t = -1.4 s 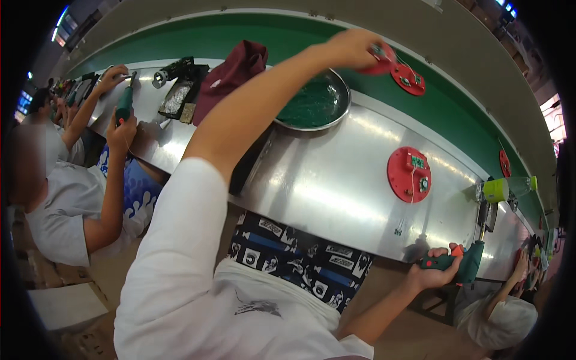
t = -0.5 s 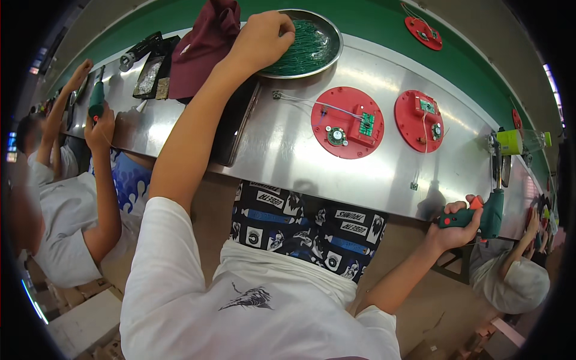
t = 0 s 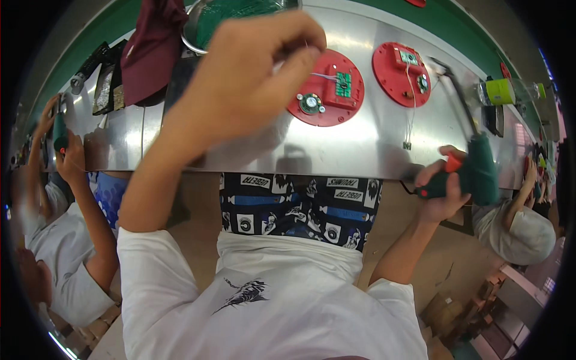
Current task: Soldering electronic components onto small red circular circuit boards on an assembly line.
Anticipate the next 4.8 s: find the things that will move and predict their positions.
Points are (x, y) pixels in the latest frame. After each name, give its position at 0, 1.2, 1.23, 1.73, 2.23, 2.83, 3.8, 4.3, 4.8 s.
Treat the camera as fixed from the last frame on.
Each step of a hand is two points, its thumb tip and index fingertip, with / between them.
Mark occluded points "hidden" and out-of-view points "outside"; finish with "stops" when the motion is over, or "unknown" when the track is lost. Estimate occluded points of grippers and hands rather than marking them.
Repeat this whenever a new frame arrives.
green soldering gun: (477, 169) (444, 169) (450, 172) (443, 175) (432, 171) (478, 141) (451, 73) (450, 67) (465, 95)
red circular board with white wires: (326, 87) (326, 87) (326, 87) (326, 87) (326, 87) (327, 84) (335, 81) (339, 81) (343, 79)
short green wire: (306, 45) (333, 86) (333, 86) (334, 86) (334, 88) hidden hidden hidden hidden
left hand: (312, 54)/(312, 46) (324, 91)/(317, 92) (324, 91)/(317, 91) (324, 89)/(322, 83) (331, 86)/(332, 83) (322, 96)/(322, 90) (345, 97)/(338, 83) (349, 97)/(342, 85) (352, 96)/(347, 79)
right hand: (453, 176)/(450, 147) (417, 182)/(426, 147) (420, 183)/(430, 148) (411, 189)/(425, 151) (402, 188)/(414, 151) (459, 148)/(450, 127) (462, 125)/(449, 122) (468, 131)/(457, 127) (468, 123)/(458, 118)

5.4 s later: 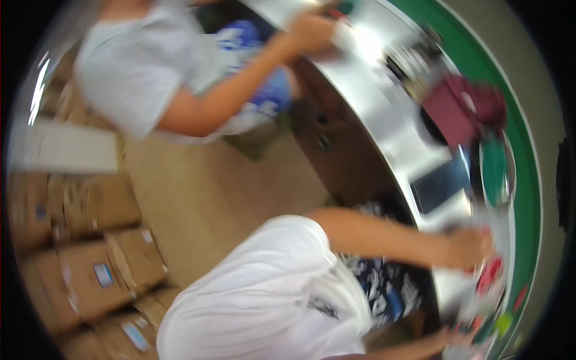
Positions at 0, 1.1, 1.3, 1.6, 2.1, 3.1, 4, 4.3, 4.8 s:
green soldering gun: (482, 331) (474, 339) (470, 346) (471, 342) (471, 343) (474, 341) (474, 343) (474, 340) (472, 344)
red circular board with white wires: (475, 249) (535, 229) (544, 224) stops
red circular board with white and orange wires: (490, 275) (490, 275) (483, 275) (472, 254) stops
left hand: (475, 261)/(478, 255) (506, 259)/(511, 240) (481, 272)/(489, 258) (503, 226)/(508, 218) (493, 164)/(493, 161) (492, 168)/(490, 165) (491, 255)/(498, 239) (480, 253)/(482, 246) (473, 252)/(481, 248)
right hand: (475, 328)/(483, 320) (474, 331)/(477, 322) (470, 335)/(471, 327) (470, 335)/(474, 326) (469, 337)/(472, 326) (471, 336)/(474, 326) (471, 337)/(474, 326) (470, 334)/(474, 321) (471, 335)/(473, 327)

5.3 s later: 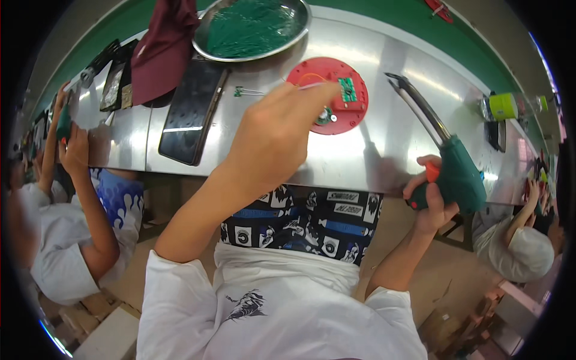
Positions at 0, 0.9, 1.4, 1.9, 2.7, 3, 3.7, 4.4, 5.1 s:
green soldering gun: (460, 174) (438, 178) (459, 181) (452, 175) (437, 185) (430, 182) (449, 177) (479, 166) (482, 169)
left hand: (313, 108)/(336, 95) (324, 101)/(328, 94) (324, 101)/(328, 95) (321, 100)/(324, 94) (324, 107)/(331, 100) (321, 112)/(329, 104) (329, 108)/(332, 102) (347, 104)/(357, 73) (294, 44)/(312, 12)
right hand: (434, 185)/(442, 151) (409, 195)/(415, 162) (433, 194)/(434, 162) (429, 187)/(426, 161) (408, 200)/(415, 165) (404, 199)/(409, 166) (425, 190)/(426, 161) (465, 169)/(453, 151) (467, 167)/(456, 148)

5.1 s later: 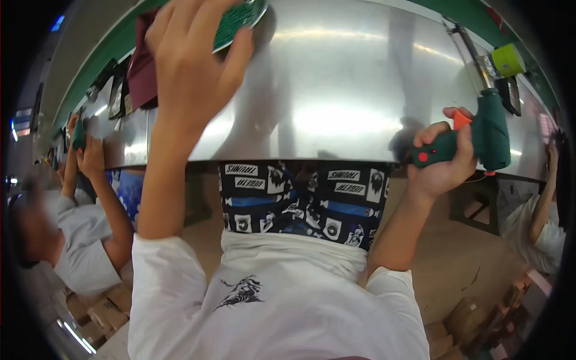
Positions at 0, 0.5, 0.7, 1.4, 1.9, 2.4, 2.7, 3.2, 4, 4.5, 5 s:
left hand: (240, 30)/outside outside unknown
right hand: (470, 129)/(455, 109) (461, 129)/(457, 114) (462, 130)/(459, 117) (465, 128)/(460, 115) (460, 129)/(455, 116) (463, 129)/(455, 119) (465, 133)/(457, 122) (475, 123)/(466, 112) (482, 132)/(464, 127) (479, 120)/(457, 106) (462, 113)/(460, 109)

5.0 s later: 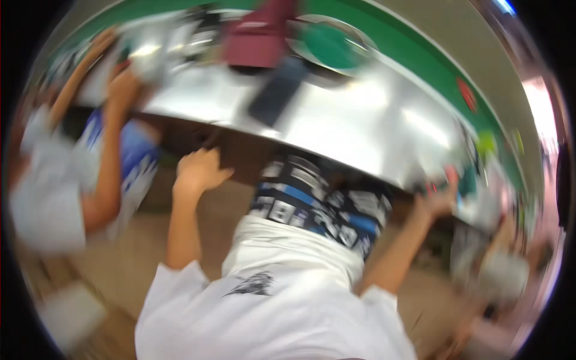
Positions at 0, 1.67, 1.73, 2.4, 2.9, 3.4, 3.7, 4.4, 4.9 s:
green soldering gun: (466, 180) (466, 131) (471, 133) (469, 118) (468, 106) (463, 108) (472, 112) (455, 106) (447, 116)
left hand: (228, 174)/(214, 162) (424, 140)/(419, 140) (426, 142)/(423, 142) (437, 129)/(432, 134) (427, 129)/(424, 130) (426, 130)/(422, 125) (434, 129)/(431, 113) (423, 121)/(422, 112) (416, 120)/(417, 111)
right hand: (451, 170)/(449, 168) (448, 131)/(443, 135) (454, 134)/(448, 133) (460, 118)/(453, 121) (451, 109)/(447, 109) (451, 102)/(444, 98) (459, 107)/(449, 97) (451, 162)/(455, 154) (423, 238)/(425, 239)

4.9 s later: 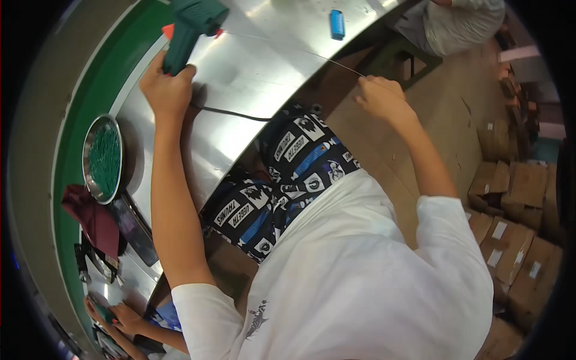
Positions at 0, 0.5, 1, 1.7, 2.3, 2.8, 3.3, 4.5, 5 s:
green soldering gun: (196, 14) (192, 18) (234, 14) outside (194, 2) (190, 2) outside outside outside
thin silver solder wire: (324, 58) (349, 44) (400, 31) hidden hidden hidden hidden hidden hidden
left hand: (188, 67)/(178, 61) (183, 72)/(173, 68) (196, 59)/(189, 56) (204, 37)/(187, 44) (199, 55)/(184, 50) (201, 58)/(182, 51) (205, 55)/(190, 54) (192, 57)/(186, 56) (201, 54)/(192, 59)
right hand: (365, 90)/(369, 86) (395, 75)/(394, 76) (445, 22)/(437, 4) outside (189, 31)/(172, 28) (175, 39)/(160, 30) (189, 31)/(175, 20) (186, 8)/(178, 10) (190, 6)/(182, 8)

